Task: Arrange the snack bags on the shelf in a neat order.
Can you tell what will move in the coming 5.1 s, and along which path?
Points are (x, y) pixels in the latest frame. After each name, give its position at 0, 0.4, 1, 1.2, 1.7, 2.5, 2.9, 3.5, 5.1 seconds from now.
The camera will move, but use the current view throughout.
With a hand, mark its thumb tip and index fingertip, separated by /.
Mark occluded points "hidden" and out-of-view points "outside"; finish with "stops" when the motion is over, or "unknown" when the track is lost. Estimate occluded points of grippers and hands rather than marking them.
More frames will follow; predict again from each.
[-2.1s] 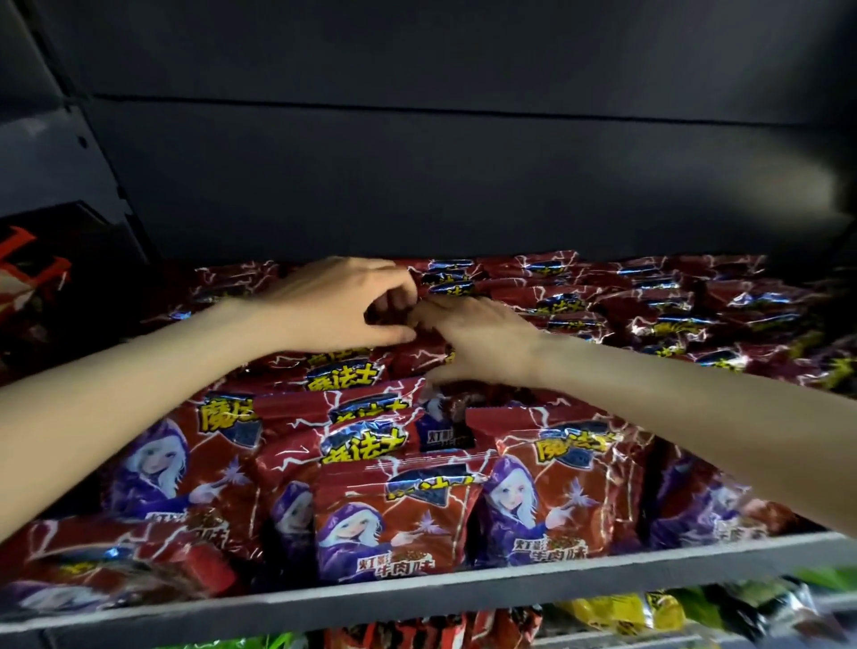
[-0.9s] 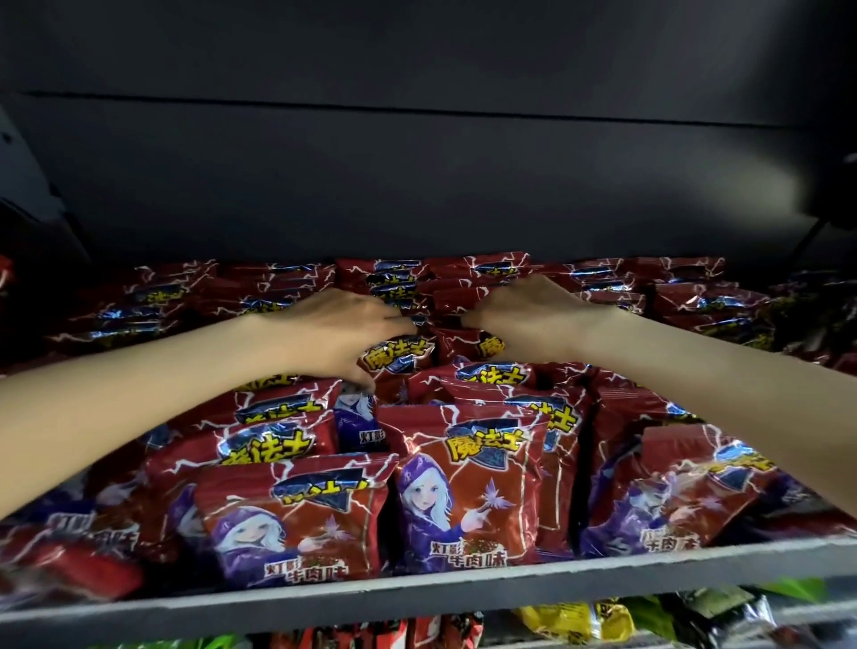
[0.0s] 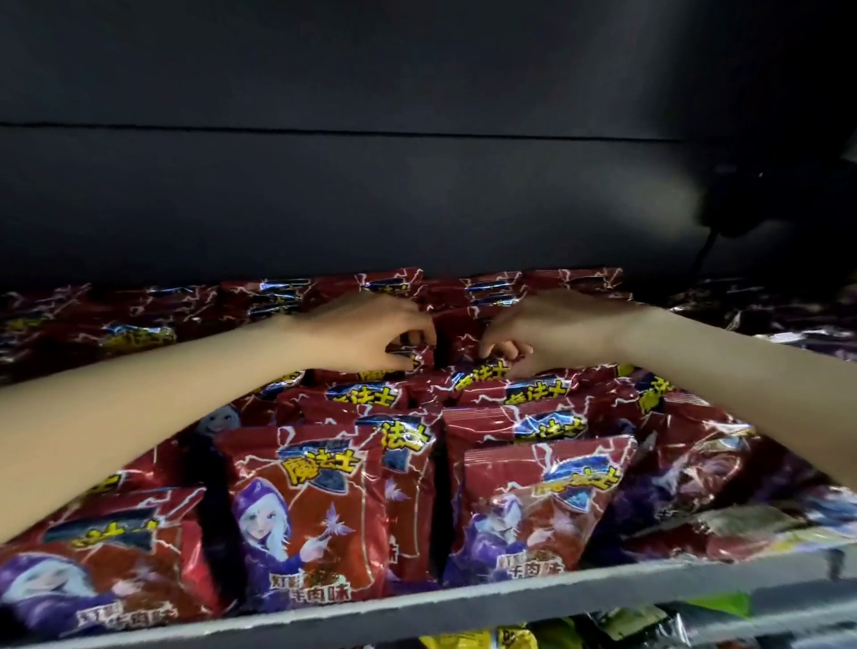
left hand: (418, 367)/(438, 339) (455, 346)/(474, 318) (454, 332)/(468, 317) (477, 326)/(470, 317) (479, 370)/(501, 329) (521, 368)/(527, 342) (510, 364)/(514, 340) (533, 392)/(560, 340) (107, 348)/(128, 344)
right hand: (500, 373)/(474, 352) (487, 390)/(473, 371) (492, 375)/(453, 322) (485, 374)/(446, 326) (596, 314)/(579, 304) (575, 351)/(544, 318) (580, 341)/(559, 306) (581, 386)/(575, 358) (303, 325)/(300, 324)

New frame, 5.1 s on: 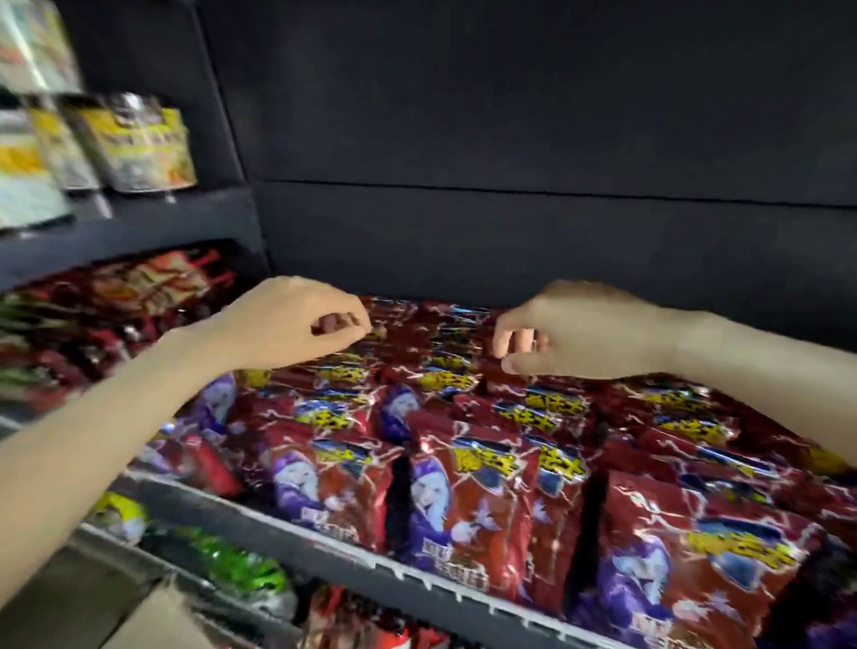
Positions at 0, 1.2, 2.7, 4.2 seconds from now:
red snack bag: (228, 408) (238, 405) (256, 403) (243, 403)
left hand: (362, 332)/(372, 332) (209, 386)/(229, 358) (202, 386)/(213, 345) (213, 368)/(219, 350)
right hand: (493, 343)/(489, 342) (240, 384)/(257, 361) (256, 345)/(256, 338) (246, 369)/(266, 356)

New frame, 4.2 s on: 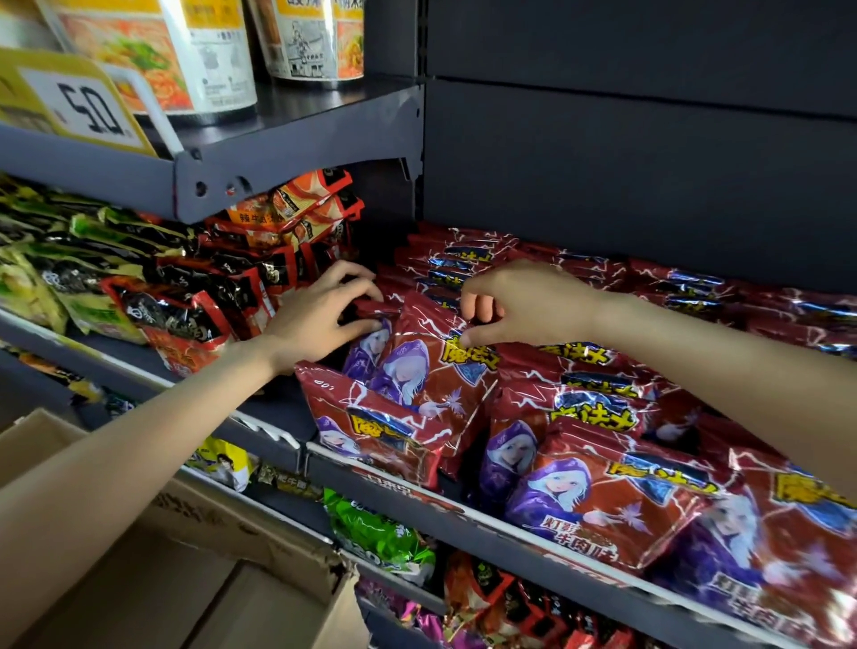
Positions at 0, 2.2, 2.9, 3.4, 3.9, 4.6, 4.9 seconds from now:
red snack bag: (435, 375) (434, 396) stops
red snack bag: (777, 542) (777, 542) (777, 542) (777, 542) (777, 542) (743, 521) (743, 517)
red snack bag: hidden outside outside outside outside (778, 421) (841, 435)
left hand: (385, 326)/(380, 302) (612, 359)/(635, 354) (638, 371)/(652, 354) (646, 382)/(674, 360) (660, 374)/(696, 359) (708, 379)/(711, 366) (759, 402)/(748, 389)
right hand: (453, 336)/(465, 319) (743, 405)/(739, 393) (643, 357)/(642, 349) (803, 525)/(775, 423) (782, 446)/(765, 415) (720, 409)/(713, 390) outside

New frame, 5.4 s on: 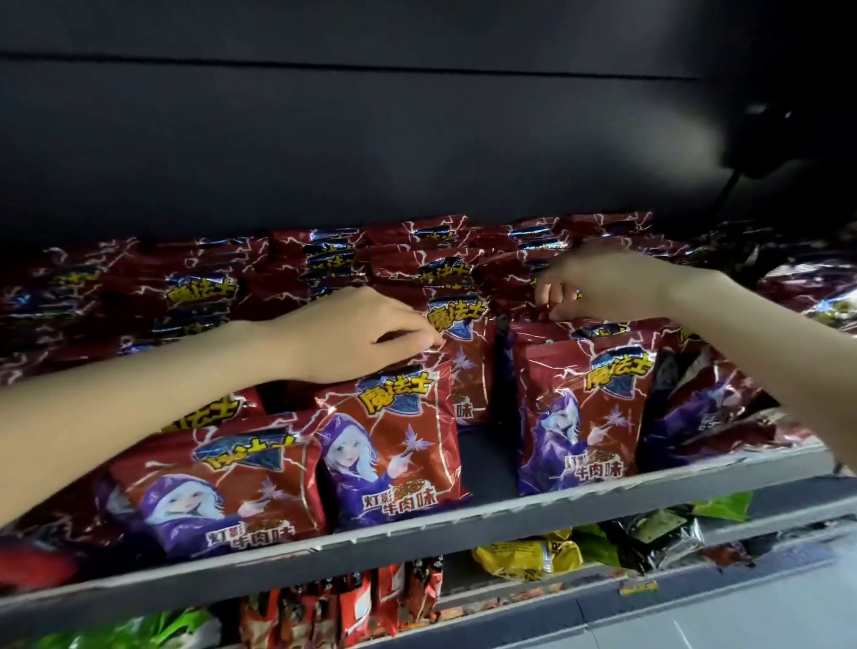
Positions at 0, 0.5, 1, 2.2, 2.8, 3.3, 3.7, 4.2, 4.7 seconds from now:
red snack bag: (703, 401) (703, 401) (703, 401) (703, 401) (703, 401) (703, 401) (735, 374) (714, 377) (714, 377)
red snack bag: (458, 355) (432, 339) (469, 380) (470, 361) (475, 372) (486, 398) stops
left hand: (444, 328)/(441, 333) (421, 356)/(410, 305) (410, 355)/(397, 294) (461, 310)/(472, 288) (465, 361)/(502, 303) (482, 341)/(500, 290) (598, 335)/(581, 302) (587, 357)/(578, 325) (603, 336)/(577, 324)
right hand: (545, 314)/(536, 307) (460, 318)/(456, 313) (407, 315)/(406, 294) (529, 276)/(520, 265) (563, 407)/(523, 318) (591, 350)/(557, 308) (692, 308)/(660, 291) (665, 313)/(636, 281) (558, 325)/(533, 288)

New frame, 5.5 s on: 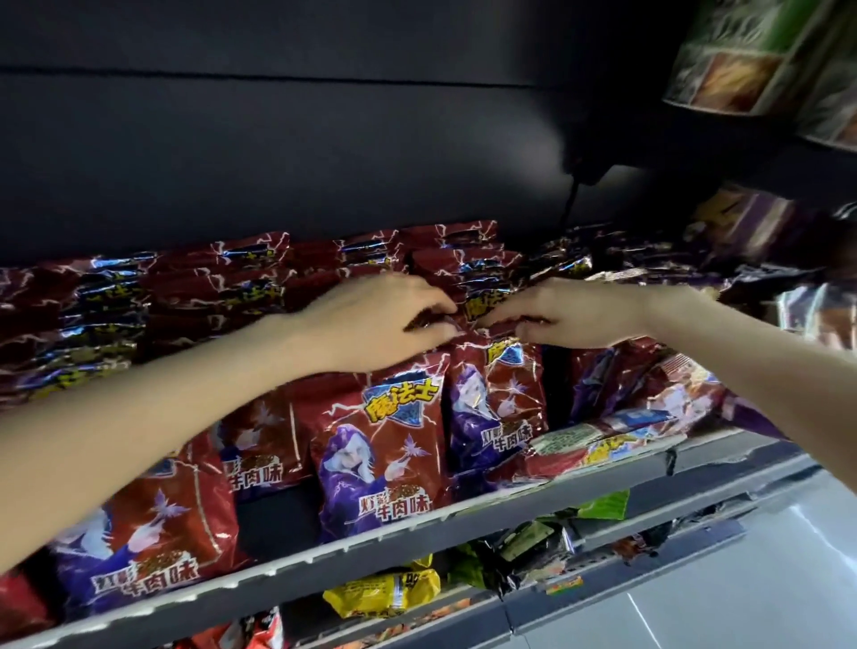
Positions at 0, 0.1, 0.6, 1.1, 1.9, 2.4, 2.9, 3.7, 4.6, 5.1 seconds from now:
red snack bag: (498, 399) (498, 399) (527, 403) (524, 400) (513, 401) (503, 400) stops
red snack bag: hidden hidden (545, 304) (535, 312) (485, 335) (466, 334) (476, 323) (493, 316) hidden hidden
left hand: (459, 327)/(460, 302) (486, 337)/(481, 305) (518, 355)/(523, 357) (501, 360)/(516, 357) (494, 360)/(506, 355) (409, 337)/(409, 314) (425, 331)/(418, 316) (410, 311)/(426, 296) (334, 301)/(344, 298) (19, 428)/(51, 401)
right hand: (511, 323)/(479, 320) (541, 296)/(508, 296) (557, 272)/(534, 263) (525, 284)/(514, 280) (454, 320)/(436, 296) (480, 346)/(427, 291) (488, 339)/(440, 282) (510, 286)/(480, 269) (458, 320)/(438, 303) (261, 390)/(239, 358)

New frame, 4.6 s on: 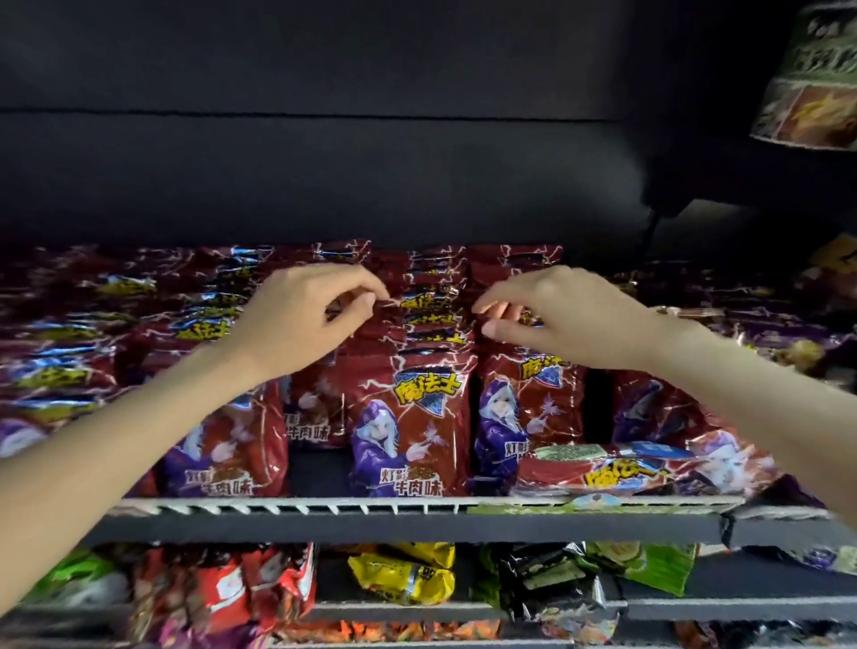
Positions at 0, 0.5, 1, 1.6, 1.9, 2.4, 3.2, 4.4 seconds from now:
left hand: (377, 291)/(390, 292) (162, 347)/(183, 336) outside outside outside outside outside outside
right hand: (480, 322)/(471, 308) (315, 354)/(306, 328) outside outside outside outside outside outside

